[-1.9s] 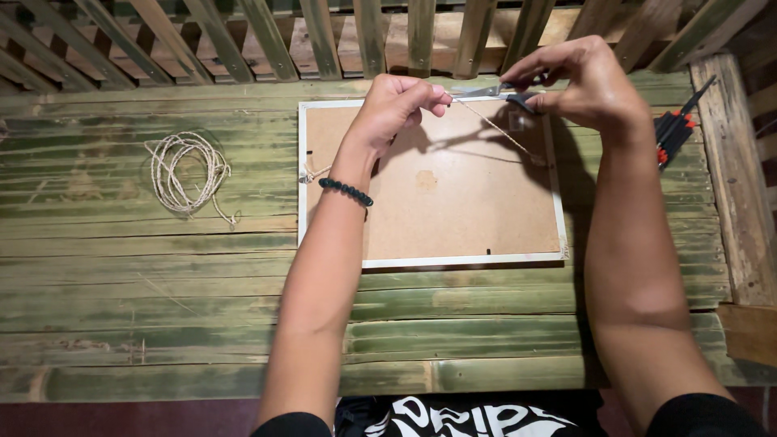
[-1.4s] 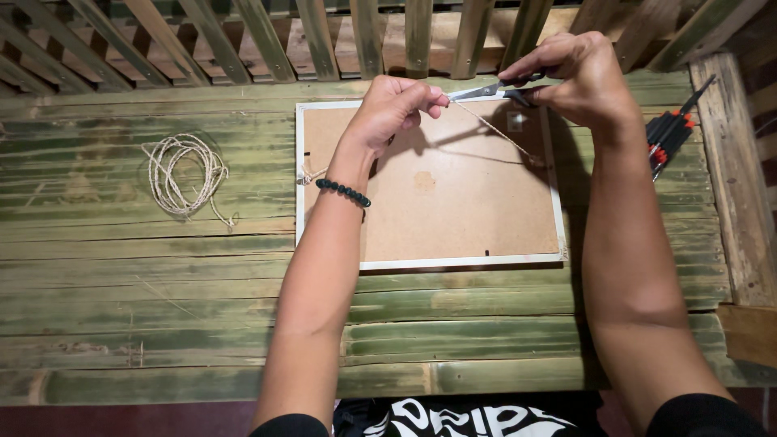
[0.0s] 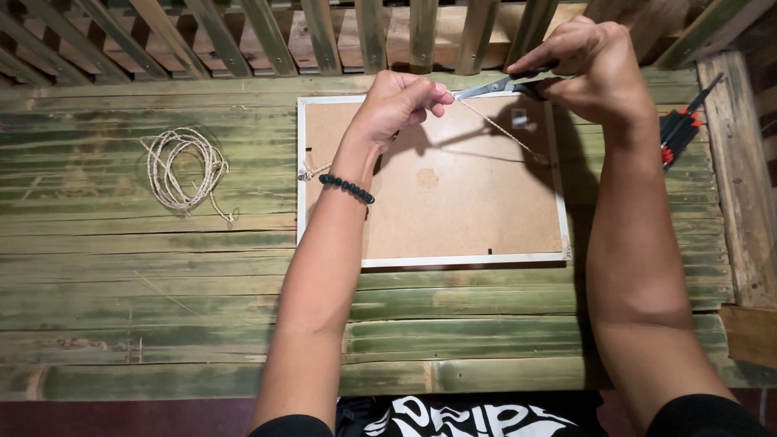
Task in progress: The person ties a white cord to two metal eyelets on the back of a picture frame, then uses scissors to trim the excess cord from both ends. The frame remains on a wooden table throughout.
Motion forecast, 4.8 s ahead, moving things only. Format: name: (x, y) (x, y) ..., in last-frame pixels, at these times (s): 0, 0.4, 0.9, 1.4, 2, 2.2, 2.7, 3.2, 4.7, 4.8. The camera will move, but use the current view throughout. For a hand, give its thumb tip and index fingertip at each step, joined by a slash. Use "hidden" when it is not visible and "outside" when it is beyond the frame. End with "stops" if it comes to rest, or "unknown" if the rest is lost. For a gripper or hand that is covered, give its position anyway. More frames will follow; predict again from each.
black-handled scissors: (509, 84) (507, 83) (525, 50) (502, 84) (516, 50) (516, 54) (492, 70) (497, 63) (513, 78) (511, 76)
white cord tied to picture frame: (455, 98) (452, 100) (453, 98) (453, 97) (456, 94) (456, 91) (444, 92) (424, 94) (460, 93) (461, 92)
left hand: (436, 86)/(446, 98) (435, 86)/(444, 96) (434, 87)/(446, 99) (439, 86)/(447, 99) (439, 85)/(451, 94) (443, 89)/(450, 93) (435, 86)/(448, 89) (395, 90)/(410, 73) (453, 90)/(457, 91) (449, 89)/(458, 91)
right hand: (529, 90)/(517, 65) (524, 88)/(518, 68) (538, 52)/(537, 38) (522, 92)/(512, 68) (535, 61)/(528, 39) (551, 75)/(534, 40) (496, 84)/(484, 45) (502, 89)/(486, 56) (554, 91)/(529, 57) (558, 89)/(527, 57)

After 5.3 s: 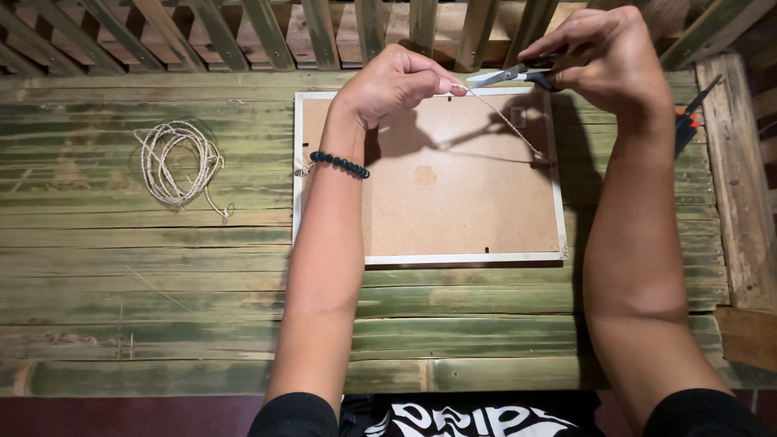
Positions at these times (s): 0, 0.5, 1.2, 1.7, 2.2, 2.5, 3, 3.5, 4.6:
black-handled scissors: (517, 73) (517, 72) (515, 70) (512, 71) (521, 60) (527, 62) (520, 70) (519, 71) (579, 17)
right hand: (559, 82)/(532, 53) (555, 82)/(532, 54) (558, 80)/(532, 52) (554, 76)/(527, 49) (559, 52)/(532, 40) (569, 69)/(544, 40) (567, 80)/(535, 50) (554, 76)/(534, 53) (586, 26)/outside

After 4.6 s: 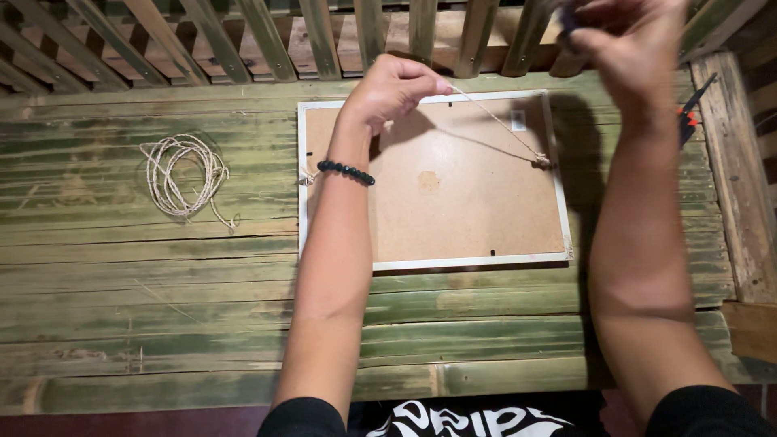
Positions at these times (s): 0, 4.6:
white cord tied to picture frame: (449, 86) (432, 101)
left hand: (443, 85)/(446, 88) (401, 129)/(403, 116)

